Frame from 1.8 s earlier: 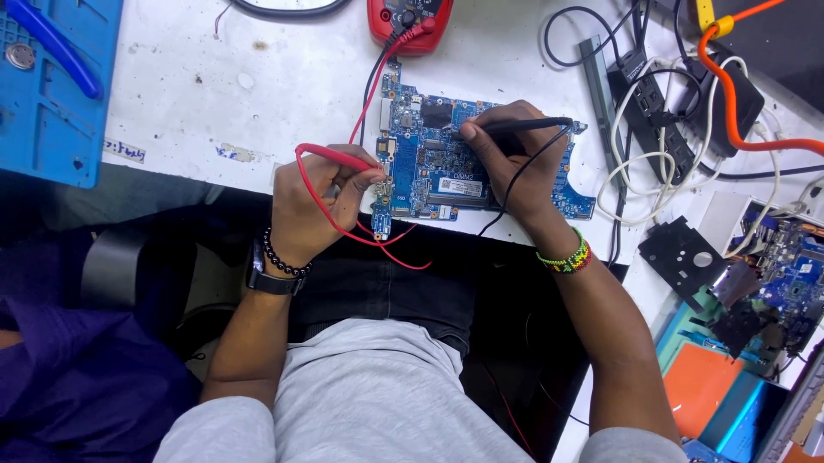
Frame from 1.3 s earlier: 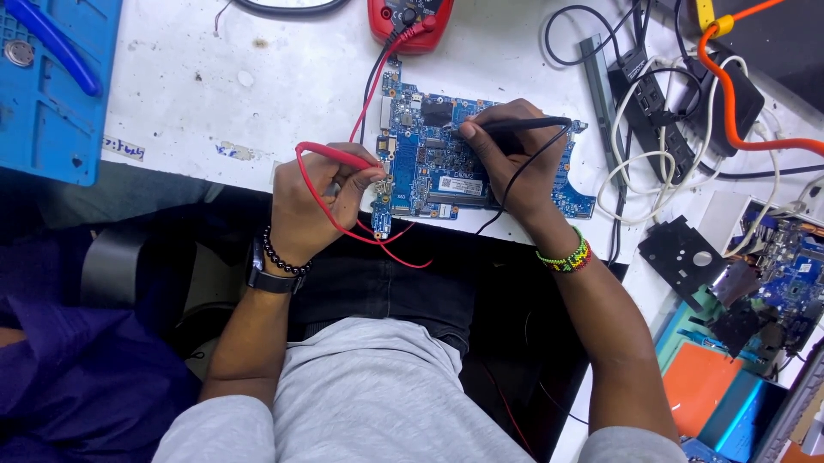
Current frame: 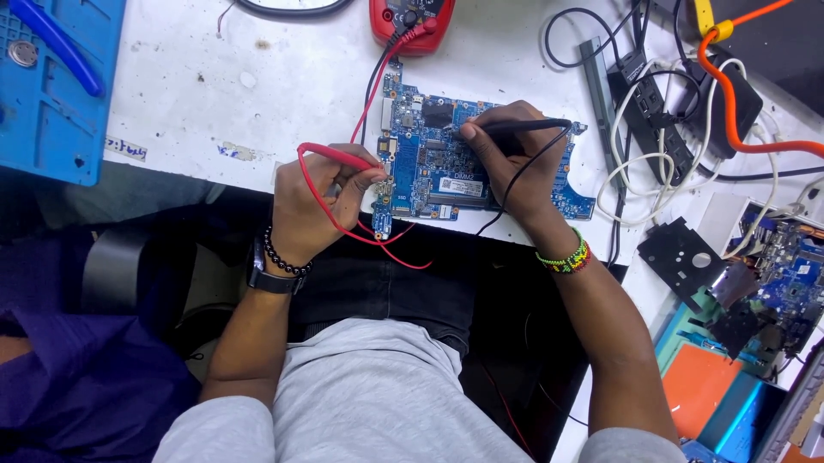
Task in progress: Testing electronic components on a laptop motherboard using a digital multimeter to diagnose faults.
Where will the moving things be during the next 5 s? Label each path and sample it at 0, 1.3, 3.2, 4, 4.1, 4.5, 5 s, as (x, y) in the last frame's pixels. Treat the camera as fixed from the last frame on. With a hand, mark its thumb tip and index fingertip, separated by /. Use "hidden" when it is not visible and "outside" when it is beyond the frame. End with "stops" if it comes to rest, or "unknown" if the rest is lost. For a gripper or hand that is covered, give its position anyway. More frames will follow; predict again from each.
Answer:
black multimeter probe: (512, 126) (566, 130) hidden (610, 159) (607, 144) (633, 175) (615, 161)
red multimeter probe: (345, 158) (345, 155) (358, 155) (376, 146) (355, 139) (367, 153) (361, 156)
left hand: (379, 166)/(378, 157) (383, 163)/(377, 156) (390, 174)/(374, 179) (407, 160)/(397, 155) (401, 164)/(392, 158) (408, 165)/(398, 162) (402, 163)/(395, 160)
right hand: (461, 124)/(470, 122) (532, 117)/(536, 114) (574, 105)/(579, 113) (566, 141)/(576, 148) (559, 138)/(567, 141) (592, 161)/(605, 160) (572, 154)/(585, 162)

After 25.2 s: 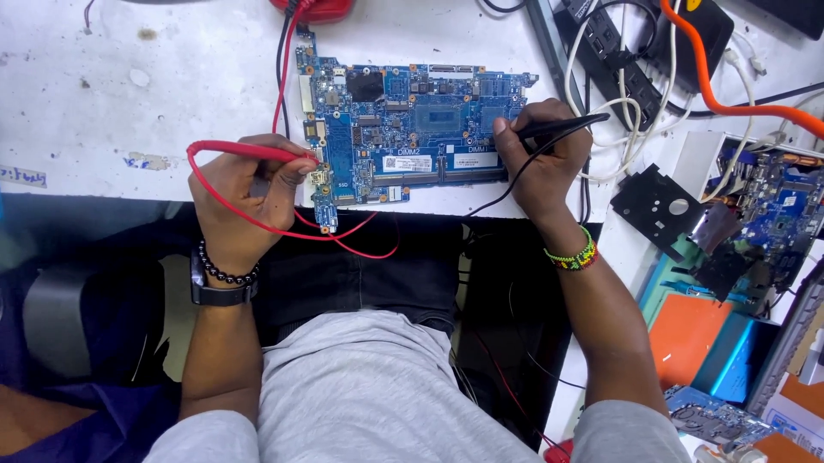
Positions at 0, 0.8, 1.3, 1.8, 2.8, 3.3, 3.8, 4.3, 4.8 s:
black multimeter probe: (545, 129) (546, 132) (544, 130) (543, 125) (558, 119) (561, 132) (538, 153) (454, 181) (451, 156)
right hand: (500, 115)/(514, 126) (500, 116)/(515, 127) (499, 117)/(514, 127) (493, 112)/(512, 120) (511, 106)/(524, 112) (522, 113)/(535, 111) (513, 124)/(525, 135) (434, 176)/(441, 171) (422, 149)/(438, 148)

